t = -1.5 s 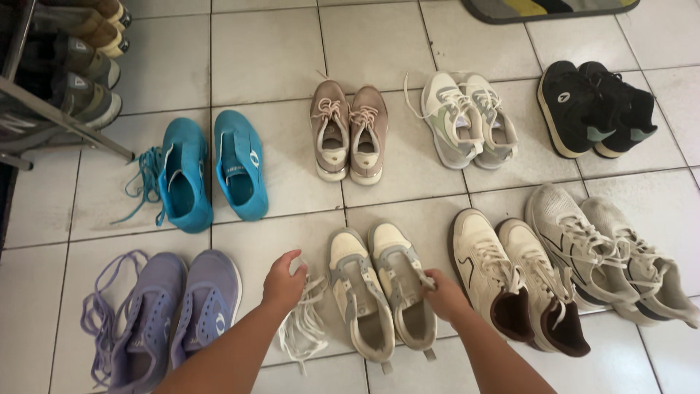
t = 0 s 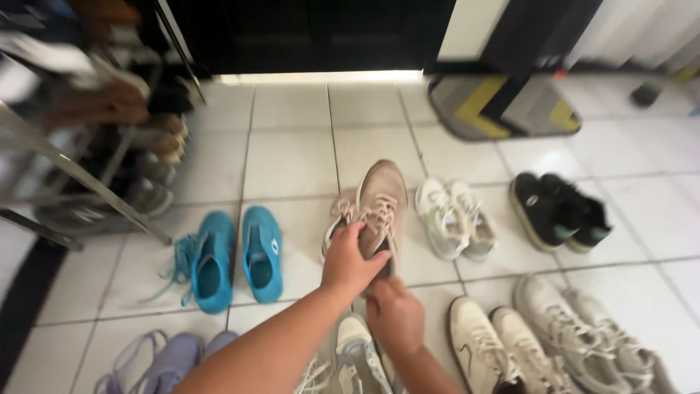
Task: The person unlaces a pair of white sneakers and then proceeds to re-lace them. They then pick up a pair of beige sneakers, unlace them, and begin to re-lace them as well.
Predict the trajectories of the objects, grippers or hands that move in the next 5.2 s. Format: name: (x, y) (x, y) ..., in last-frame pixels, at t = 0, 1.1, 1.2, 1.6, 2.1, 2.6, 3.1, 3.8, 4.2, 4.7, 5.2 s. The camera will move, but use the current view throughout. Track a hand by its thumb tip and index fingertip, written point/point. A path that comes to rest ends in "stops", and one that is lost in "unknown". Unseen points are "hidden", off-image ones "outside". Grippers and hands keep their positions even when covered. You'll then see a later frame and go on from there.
beige-pink laced sneaker: (380, 219) (344, 307) (336, 308) (305, 310) (301, 302) (293, 287) (315, 263) (322, 263) (328, 264) (326, 262) (333, 269)
left hand: (385, 252)/(362, 223) (317, 315)/(322, 287) (311, 314)/(316, 288) (283, 310)/(282, 289) (280, 306)/(277, 284) (269, 287)/(271, 269) (296, 264)/(286, 254) (331, 266)/(330, 262) (287, 252)/(285, 251) (336, 267)/(334, 263) (272, 245)/(274, 242)
right hand: (372, 297)/(375, 294) (330, 287)/(335, 286) (330, 282)/(331, 285) (369, 244)/(372, 251) (302, 313)/(322, 299) (309, 286)/(316, 281) (322, 283)/(343, 279) (338, 267)/(339, 271) (346, 267)/(347, 274) (342, 268)/(342, 270) (351, 268)/(351, 274)

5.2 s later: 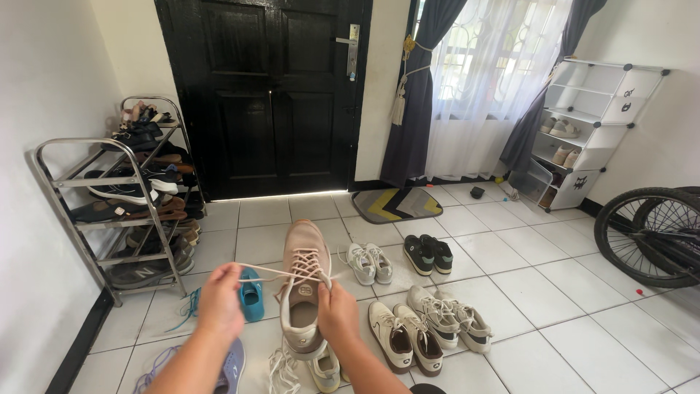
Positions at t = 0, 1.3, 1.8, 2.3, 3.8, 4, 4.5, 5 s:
beige-pink laced sneaker: (305, 287) (301, 291) (344, 295) (320, 286) (291, 311) (294, 309) (298, 309) (280, 308)
left hand: (239, 269)/(242, 266) (270, 277)/(273, 276) (231, 250)/(233, 249) (310, 296)/(291, 283) (271, 305)/(265, 318) (273, 302)/(266, 315) (278, 299)/(272, 312) (255, 300)/(253, 314)
right hand: (322, 284)/(323, 290) (319, 290)/(320, 296) (352, 289)/(355, 301) (337, 292)/(334, 296) (311, 298)/(317, 306) (351, 264)/(348, 272) (290, 309)/(292, 299) (388, 258)/(387, 261)

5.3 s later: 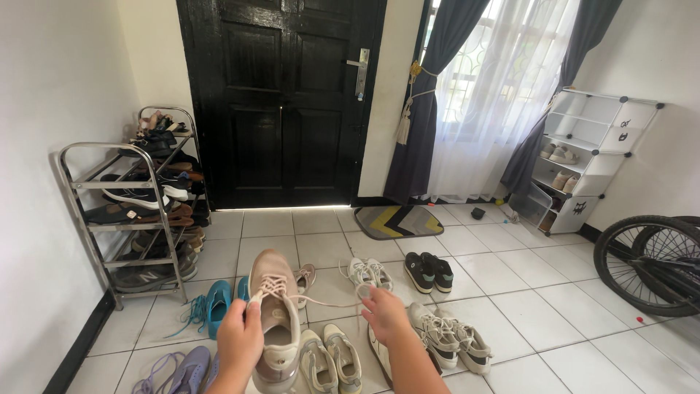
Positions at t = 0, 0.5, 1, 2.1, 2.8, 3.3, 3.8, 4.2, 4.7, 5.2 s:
beige-pink laced sneaker: (275, 317) (281, 308) (284, 307) (292, 311) (295, 311) (294, 311) (293, 315) (304, 310) (295, 312) (297, 313)
left hand: (255, 304)/(250, 316) (266, 295)/(257, 308) (269, 299)/(261, 310) (250, 286)/(252, 284) (289, 293)/(287, 293) (252, 292)/(250, 292) (298, 308)/(295, 302) (230, 294)/(229, 294) (303, 311)/(305, 295) (238, 287)/(239, 288)
right hand: (373, 288)/(373, 289) (284, 307)/(287, 283) (298, 309)/(315, 310) (313, 304)/(314, 310) (308, 307)/(310, 313) (312, 308)/(313, 317) (306, 314)/(306, 317) (322, 306)/(319, 307) (311, 310)/(311, 310) (319, 308)/(315, 309)

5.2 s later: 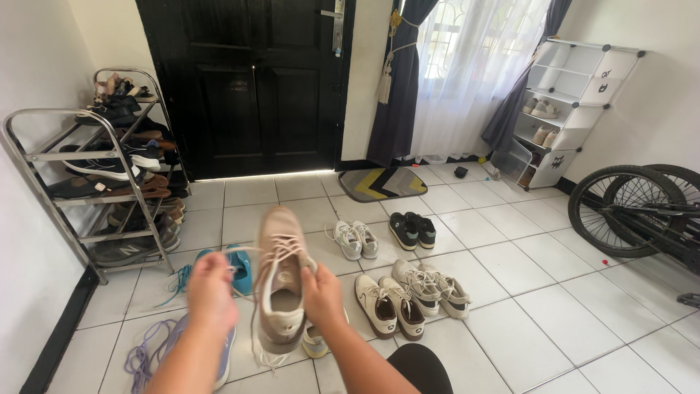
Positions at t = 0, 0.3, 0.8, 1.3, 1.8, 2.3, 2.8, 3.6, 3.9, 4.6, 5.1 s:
beige-pink laced sneaker: (282, 276) (298, 271) (290, 275) (273, 300) (283, 294) (270, 298) (270, 291) (269, 294) (267, 293) (270, 290) (291, 267)
left hand: (220, 255)/(221, 255) (222, 267)/(205, 265) (279, 279)/(263, 282) (258, 287)/(248, 297) (254, 286)/(248, 296) (251, 285)/(244, 294) (252, 276)/(246, 287) (249, 279)/(242, 290) (248, 278)/(243, 287) (252, 276)/(245, 285) (279, 261)/(273, 267)
right hand: (304, 270)/(300, 271) (316, 267)/(312, 265) (306, 273)/(302, 274) (275, 290)/(274, 271) (318, 257)/(316, 260) (263, 285)/(264, 262) (321, 249)/(323, 249) (279, 264)/(282, 263) (328, 243)/(326, 245) (261, 277)/(263, 269) (290, 254)/(289, 258)

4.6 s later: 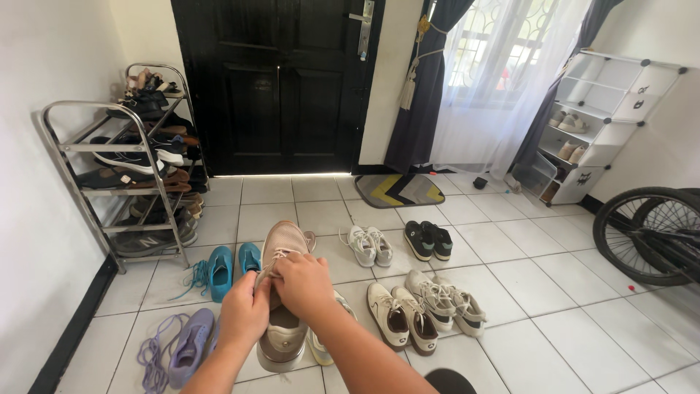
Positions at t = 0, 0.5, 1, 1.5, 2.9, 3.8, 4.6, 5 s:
beige-pink laced sneaker: (283, 293) (305, 271) (301, 279) (309, 282) (313, 278) (312, 278) (317, 275) (321, 274)
left hand: (265, 278)/(258, 287) (293, 265)/(287, 270) (281, 272)/(276, 280) (295, 274)/(288, 268) (313, 263)/(307, 238) (239, 248)/(239, 248) (315, 266)/(315, 262) (251, 252)/(250, 254)
right hand: (274, 280)/(277, 271) (304, 258)/(303, 262) (347, 241)/(373, 228) (321, 275)/(323, 280) (323, 272)/(325, 275) (329, 269)/(327, 273) (327, 270)/(327, 271) (338, 265)/(336, 270)

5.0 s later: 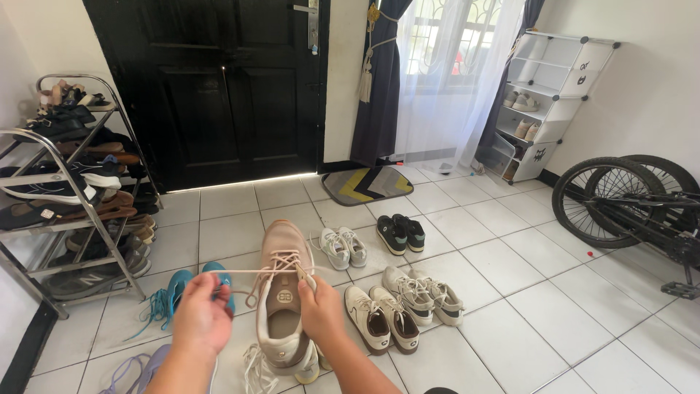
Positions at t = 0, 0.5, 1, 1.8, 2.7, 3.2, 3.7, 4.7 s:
beige-pink laced sneaker: (284, 293) (277, 297) (277, 299) (273, 300) (272, 296) (284, 301) (289, 292) (280, 325)
left hand: (207, 278)/(207, 280) (277, 290)/(276, 275) (279, 281)/(278, 281) (234, 276)/(240, 275) (266, 276)/(268, 273) (228, 272)/(236, 278) (247, 284)/(218, 273) (263, 308)/(258, 313)
right hand: (302, 282)/(301, 287) (291, 288)/(291, 287) (290, 291)/(291, 289) (290, 288)/(292, 293) (282, 293)/(288, 301) (307, 283)/(301, 290) (306, 281)/(306, 292) (276, 302)/(279, 303)

